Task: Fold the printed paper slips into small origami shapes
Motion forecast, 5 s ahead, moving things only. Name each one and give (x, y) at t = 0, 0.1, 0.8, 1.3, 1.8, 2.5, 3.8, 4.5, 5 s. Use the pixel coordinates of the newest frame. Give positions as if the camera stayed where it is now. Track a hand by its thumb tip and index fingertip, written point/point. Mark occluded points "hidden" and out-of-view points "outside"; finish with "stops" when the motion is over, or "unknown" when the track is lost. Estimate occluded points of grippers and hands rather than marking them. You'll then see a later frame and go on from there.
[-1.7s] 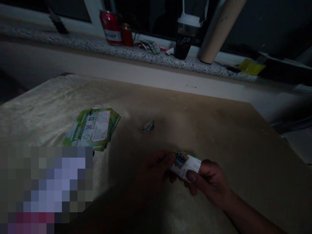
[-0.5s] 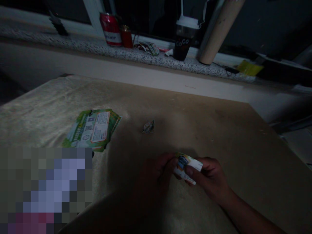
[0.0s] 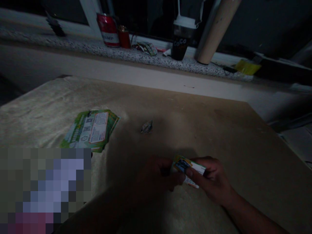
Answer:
folded printed paper slip: (189, 171) (188, 172) (190, 169) (187, 166) (189, 164) (181, 160) (181, 164) (185, 170) (183, 169)
left hand: (189, 177)/(184, 181) (190, 180)/(183, 187) (185, 177)/(184, 182) (180, 172)/(176, 179) (183, 171)/(180, 176) (184, 171)/(181, 176) (186, 178)/(182, 178) (183, 187)/(179, 187) (184, 177)/(183, 170)
right hand: (184, 171)/(187, 184) (184, 173)/(186, 186) (188, 167)/(189, 180) (183, 167)/(193, 180) (185, 164)/(189, 176) (184, 167)/(185, 177) (188, 182)/(185, 181) (192, 183)/(192, 189) (190, 185)/(187, 188)

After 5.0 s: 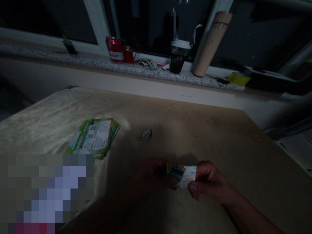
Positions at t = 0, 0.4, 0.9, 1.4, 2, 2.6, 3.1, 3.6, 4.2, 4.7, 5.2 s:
left hand: (182, 183)/(182, 177) (181, 186)/(180, 177) (179, 180)/(179, 167) (168, 176)/(175, 177) (169, 173)/(183, 175) (167, 178)/(175, 186) unknown
right hand: (189, 192)/(186, 195) (188, 188)/(184, 188) (189, 186)/(185, 188) (185, 187)/(184, 183) (184, 181)/(182, 181) (183, 175)/(180, 165) (182, 170)/(181, 161) (180, 176)/(176, 170) (179, 178)/(178, 168) (180, 177)/(179, 168) (182, 180)/(179, 170)

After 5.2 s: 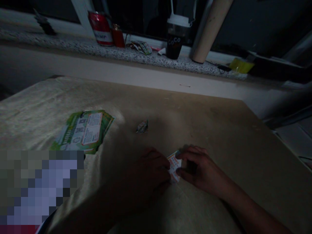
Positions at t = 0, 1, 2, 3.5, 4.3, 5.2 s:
left hand: (170, 182)/(171, 186) (166, 165)/(167, 166) (165, 162)/(166, 164) (165, 161)/(166, 167) (168, 166)/(162, 164) (154, 163)/(157, 163)
right hand: (180, 171)/(176, 161) (183, 177)/(176, 161) (176, 175)/(173, 168) (176, 179)/(169, 165) stops

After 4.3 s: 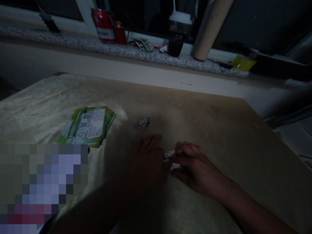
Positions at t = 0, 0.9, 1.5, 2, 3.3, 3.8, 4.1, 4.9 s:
left hand: (169, 161)/(163, 159) (155, 157)/(158, 158) (168, 163)/(170, 162) (172, 168)/(168, 161) (160, 162)/(160, 160) (153, 157)/(160, 157) (167, 178)/(175, 173) (169, 191)/(177, 177)
right hand: (175, 173)/(168, 162) (176, 173)/(168, 162) (177, 174)/(168, 164) (175, 164)/(169, 164) (175, 174)/(169, 162) (174, 173)/(169, 160) (176, 169)/(175, 146) (183, 157)/(183, 139)

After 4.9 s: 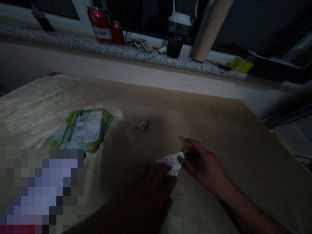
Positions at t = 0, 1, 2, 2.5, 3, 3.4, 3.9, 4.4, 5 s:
folded printed paper slip: (172, 163) (172, 162) (171, 161) (172, 162) (172, 162) (175, 165) (174, 171) (173, 174) (179, 171)
left hand: (169, 196)/(177, 181) (171, 196)/(176, 181) (176, 198)/(179, 177) (172, 192)/(178, 180) (170, 191)/(178, 180) (166, 174)/(173, 171) (168, 176)/(171, 177) (164, 173)/(164, 183) (156, 163)/(156, 155)
right hand: (183, 160)/(183, 141) (183, 165)/(179, 138) (185, 151)/(181, 133) (181, 158)/(181, 139) (182, 158)/(178, 139) (181, 159)/(179, 143) (179, 171)/(175, 170) (180, 180)/(177, 185) (189, 161)/(188, 164)

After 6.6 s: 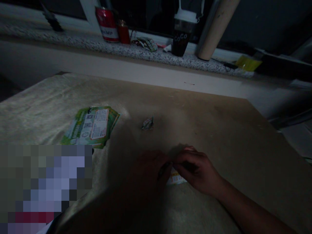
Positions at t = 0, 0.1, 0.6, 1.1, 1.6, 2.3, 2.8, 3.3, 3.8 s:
folded printed paper slip: (175, 175) (175, 176) (173, 166) (178, 171) (176, 162) (178, 172) stops
left hand: (169, 165)/(170, 169) (169, 166)/(172, 171) (164, 163)/(170, 165) (173, 166)/(174, 169) (163, 160)/(161, 169) (169, 183)/(175, 168) (169, 180)/(171, 173) (171, 176)/(171, 176) (167, 170)/(166, 171)
right hand: (176, 165)/(175, 169) (177, 164)/(179, 171) (188, 155)/(188, 160) (181, 165)/(179, 169) (190, 166)/(185, 169) (177, 160)/(176, 164) (179, 183)/(174, 174) (185, 179)/(178, 181) (182, 174)/(182, 177)

